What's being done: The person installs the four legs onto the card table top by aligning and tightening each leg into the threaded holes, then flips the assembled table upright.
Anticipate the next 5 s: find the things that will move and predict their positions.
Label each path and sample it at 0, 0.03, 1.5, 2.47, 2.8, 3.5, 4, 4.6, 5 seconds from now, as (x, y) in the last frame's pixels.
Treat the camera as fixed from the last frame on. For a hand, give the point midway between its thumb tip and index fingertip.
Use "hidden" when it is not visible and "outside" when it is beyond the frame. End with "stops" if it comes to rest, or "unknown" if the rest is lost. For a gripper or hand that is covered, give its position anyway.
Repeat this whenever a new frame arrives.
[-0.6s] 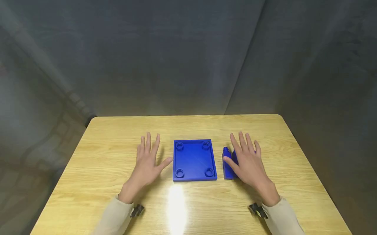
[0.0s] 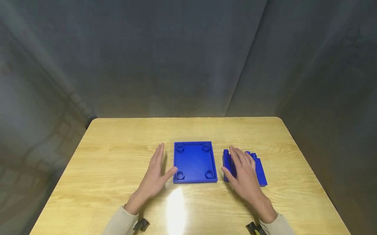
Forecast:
blue square table leg with threaded tip: (228, 164) (228, 164) (227, 164) (225, 163) (230, 162) (233, 161) (231, 157) (222, 144) (210, 140)
right hand: (229, 158) (229, 158) (226, 171) (228, 168) (233, 165) (240, 159) (240, 156) (229, 141) (215, 135)

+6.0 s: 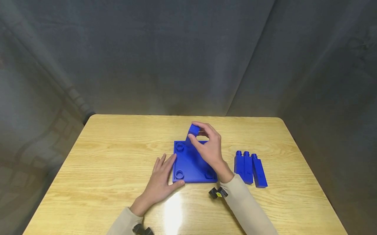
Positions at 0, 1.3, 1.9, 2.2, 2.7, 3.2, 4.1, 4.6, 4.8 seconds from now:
blue square table leg with threaded tip: (192, 135) (182, 136) (181, 137) stops
right hand: (192, 129) (181, 132) (180, 132) (182, 130) (182, 131) (184, 132) (180, 133) (182, 131) (181, 129)

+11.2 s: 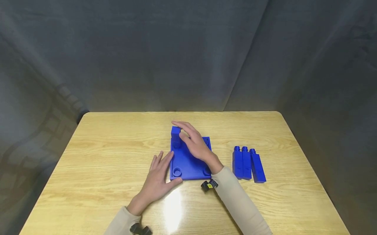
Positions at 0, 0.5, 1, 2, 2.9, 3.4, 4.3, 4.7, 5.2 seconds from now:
right hand: (177, 127) (177, 130) (178, 131) (195, 128) (234, 148) (245, 153) (242, 165) (240, 169) (237, 168)

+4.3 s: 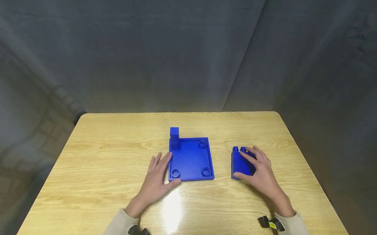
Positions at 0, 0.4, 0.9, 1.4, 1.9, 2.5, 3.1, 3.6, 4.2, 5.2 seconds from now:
blue square table leg with threaded tip: (236, 163) (235, 163) (234, 161) (231, 159) (231, 159) (230, 157) (232, 159) (234, 159) (232, 155) (226, 145)
right hand: (241, 165) (239, 169) (235, 168) (233, 167) (231, 167) (233, 165) (236, 163) (239, 161) (244, 156) (234, 138)

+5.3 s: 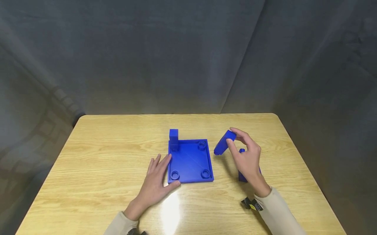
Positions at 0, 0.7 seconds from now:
blue square table leg with threaded tip: (224, 143) (208, 132)
right hand: (232, 135) (213, 122)

